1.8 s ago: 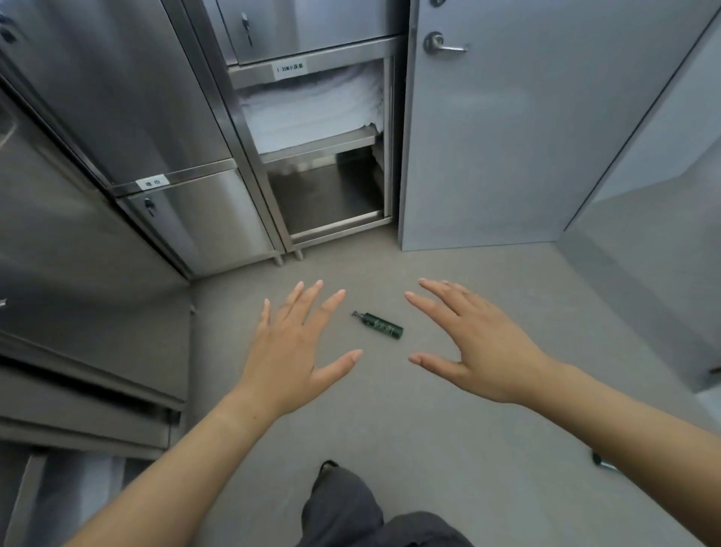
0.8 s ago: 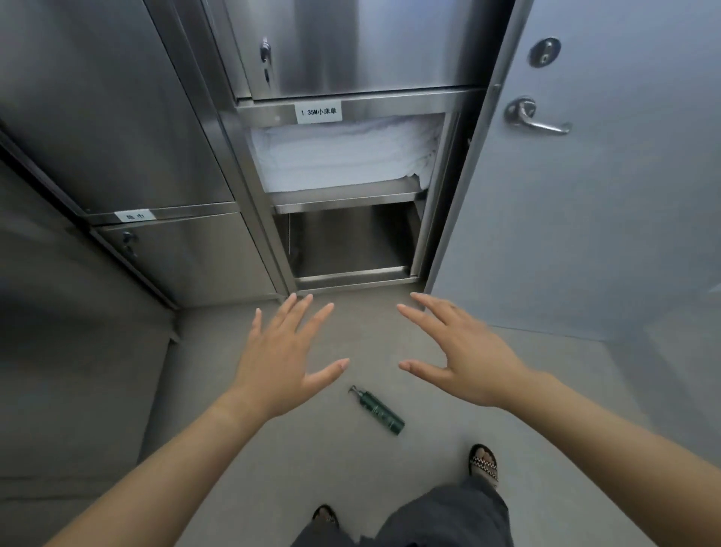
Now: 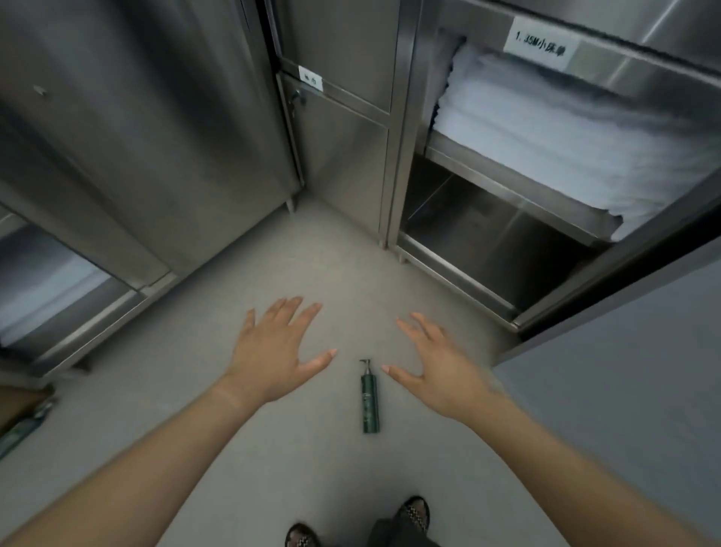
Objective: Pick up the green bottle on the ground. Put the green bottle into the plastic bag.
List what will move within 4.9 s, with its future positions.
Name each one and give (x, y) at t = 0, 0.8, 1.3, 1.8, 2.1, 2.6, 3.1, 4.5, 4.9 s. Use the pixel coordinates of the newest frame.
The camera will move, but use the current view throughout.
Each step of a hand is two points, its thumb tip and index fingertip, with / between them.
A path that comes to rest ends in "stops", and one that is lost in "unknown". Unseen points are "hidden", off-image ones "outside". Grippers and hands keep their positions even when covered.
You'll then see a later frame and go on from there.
green pump bottle: (370, 400) (370, 400) (366, 408) (358, 411) (348, 411) (240, 381) outside outside outside
left hand: (332, 349)/(316, 298) (346, 400)/(339, 379) (340, 417)/(336, 392) (333, 423)/(329, 400) (309, 418)/(300, 394) (145, 391)/(137, 347) outside outside outside
right hand: (385, 360)/(397, 312) (361, 397)/(370, 376) (363, 410)/(370, 388) (353, 411)/(362, 389) (343, 410)/(350, 383) (228, 381)/(241, 320) outside outside outside

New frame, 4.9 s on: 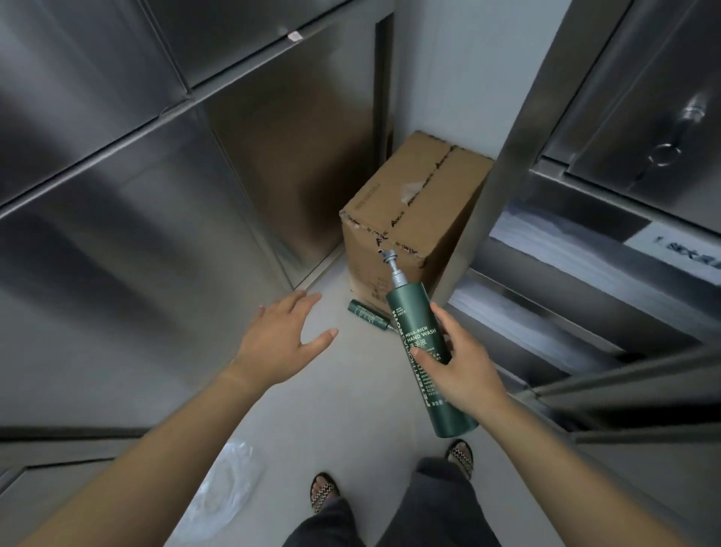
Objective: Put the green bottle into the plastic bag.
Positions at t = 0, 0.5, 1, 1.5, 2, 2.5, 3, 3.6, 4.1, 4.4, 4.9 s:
green pump bottle: (427, 353) (400, 347) (392, 361) (401, 368) (404, 373) (404, 375) (400, 373) (387, 369) (351, 349) (348, 330) (348, 325)
green pump bottle: (370, 316) (370, 316) (370, 316) (370, 316) (368, 317) (371, 314) (364, 330) (340, 358) (307, 361) (298, 344) (274, 353)
left hand: (334, 328)/(319, 293) (358, 318)/(346, 302) (365, 332)/(361, 317) (376, 330)/(378, 314) (371, 332)/(374, 316) (371, 331)/(373, 315) (375, 336)/(372, 324) (347, 357)/(343, 341) (314, 353)/(300, 340) (305, 332)/(288, 312) (285, 331)/(243, 296)
right hand: (410, 350)/(428, 298) (392, 346)/(396, 319) (388, 360)/(396, 343) (397, 366)/(408, 351) (401, 371)/(411, 356) (400, 373)/(410, 358) (396, 372)/(407, 358) (382, 369)/(389, 352) (345, 349)/(351, 327) (341, 330)/(346, 301) (337, 325)/(345, 274)

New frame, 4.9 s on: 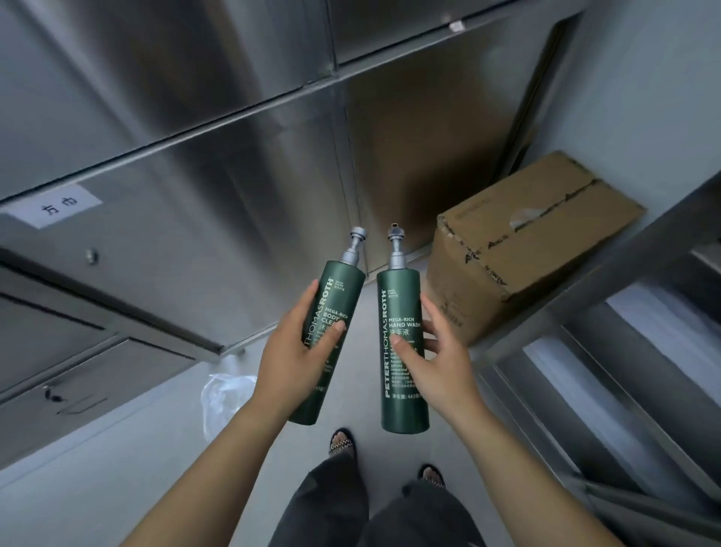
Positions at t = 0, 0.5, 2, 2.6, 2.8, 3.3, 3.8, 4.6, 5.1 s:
green pump bottle: (402, 343) (277, 430) (154, 446) (260, 399) (268, 398) (260, 410) (275, 416) (276, 421) (272, 421)
green pump bottle: (326, 338) (148, 517) (5, 443) (202, 410) (216, 413) (205, 449) (226, 425) (232, 424) (232, 424)
translucent plastic bag: (229, 404) (229, 404) (229, 404) (229, 404) (229, 404) (229, 404) (229, 404) (229, 404) (248, 404)
left hand: (342, 325)/(317, 278) (170, 469)/(119, 434) (37, 425)/(35, 392) (211, 403)/(209, 385) (226, 406)/(224, 388) (215, 441)/(214, 424) (237, 418)/(238, 400) (218, 406)/(214, 395) (214, 411)/(206, 398)
right hand: (392, 339)/(418, 292) (245, 449)/(250, 375) (105, 453)/(133, 412) (242, 404)/(253, 385) (253, 404)/(265, 386) (244, 416)/(254, 398) (257, 420)/(267, 403) (257, 425)/(265, 409) (254, 425)/(263, 408)

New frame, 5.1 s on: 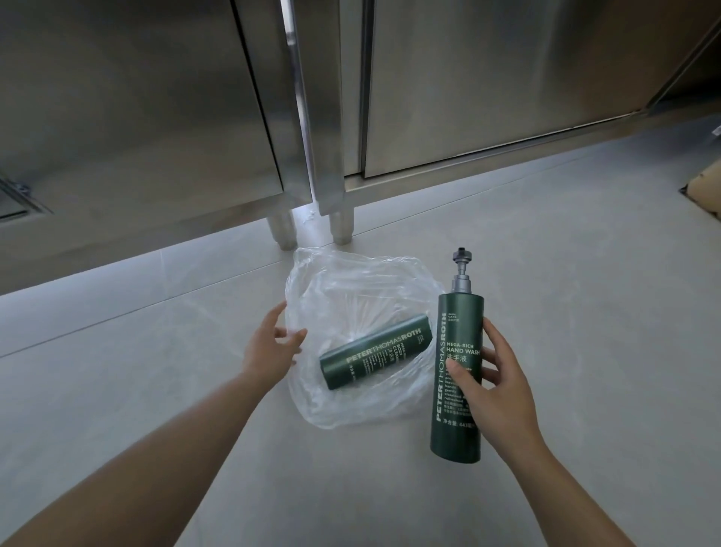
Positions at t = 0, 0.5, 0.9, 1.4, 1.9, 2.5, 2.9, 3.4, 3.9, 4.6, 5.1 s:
green pump bottle: (457, 370) (422, 319) (365, 251) (393, 372) (380, 404) (403, 429) stops
green pump bottle: outside outside outside outside outside outside outside outside outside outside (247, 414)
translucent plastic bag: (363, 336) (344, 333) (356, 336) (369, 348) (377, 347) stops
left hand: (304, 329)/(284, 300) (281, 331)/(274, 308) (278, 342)/(274, 317) (286, 331)/(279, 306) (279, 343)/(264, 318) (150, 473)/(137, 441) outside outside outside outside (285, 385)/(285, 310)
right hand: (448, 364)/(481, 318) (413, 313)/(446, 264) (352, 254)/(385, 201) (377, 371)/(393, 323) (356, 353)/(375, 309) (227, 477)/(238, 411) outside/(139, 490) outside/(91, 526) outside (159, 520)/(159, 443) (383, 370)/(397, 319)

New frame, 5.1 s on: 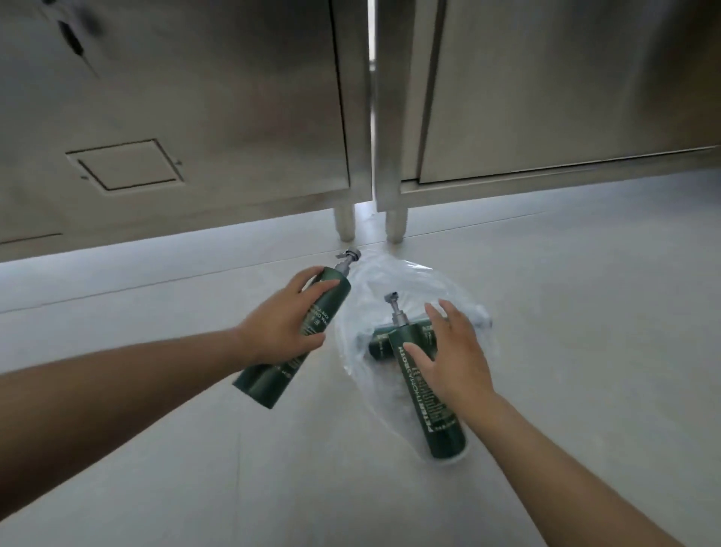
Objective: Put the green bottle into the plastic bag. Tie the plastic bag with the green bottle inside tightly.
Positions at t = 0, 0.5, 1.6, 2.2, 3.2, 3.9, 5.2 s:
green pump bottle: (426, 386) (426, 386) (426, 386) (426, 386) (426, 386) (426, 338) (460, 362)
green pump bottle: (411, 337) (411, 337) (411, 337) (411, 337) (411, 337) (427, 310) (407, 318)
green pump bottle: (295, 334) (381, 344) (389, 371) (432, 365) (432, 365) (438, 363) (439, 327)
translucent plastic bag: (411, 350) (410, 354) (410, 362) (410, 361) (410, 361) (423, 311) (422, 327)
left hand: (326, 332)/(335, 275) (404, 341)/(410, 288) (410, 381)/(436, 331) (428, 331)/(439, 305) (358, 324)/(359, 317) (380, 241)/(380, 235) (345, 304)/(351, 306)
right hand: (406, 341)/(427, 302) (448, 328)/(471, 309) (497, 314)/(498, 323) (510, 320)/(509, 328) (454, 425)/(475, 427) (532, 267)/(537, 275) (400, 434)/(407, 418)

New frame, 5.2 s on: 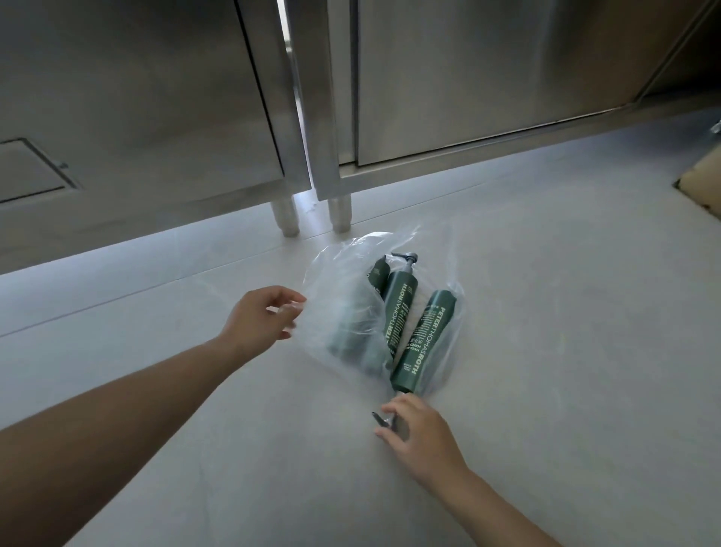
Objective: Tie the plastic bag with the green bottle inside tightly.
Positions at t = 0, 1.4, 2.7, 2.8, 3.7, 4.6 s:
green pump bottle: (424, 343) (452, 336) (418, 262) (426, 257) (420, 299) (404, 319)
green pump bottle: (363, 307) (363, 307) (372, 286) (377, 288) (372, 320) (358, 337)
green pump bottle: (397, 310) (397, 310) (433, 273) (439, 276) (448, 305) (430, 327)
translucent plastic bag: (381, 314) (404, 323) (406, 234) (408, 238) (420, 282) (398, 303)
left hand: (297, 304)/(304, 305) (322, 264)/(327, 263) (334, 69)/(331, 75) (326, 83)/(327, 84) (323, 169)/(327, 177) (370, 229)/(376, 223)
right hand: (375, 429)/(379, 410) (480, 281)/(492, 266) (505, 101)/(511, 97) (499, 100)/(509, 92) (490, 154)/(496, 150) (434, 193)/(435, 187)

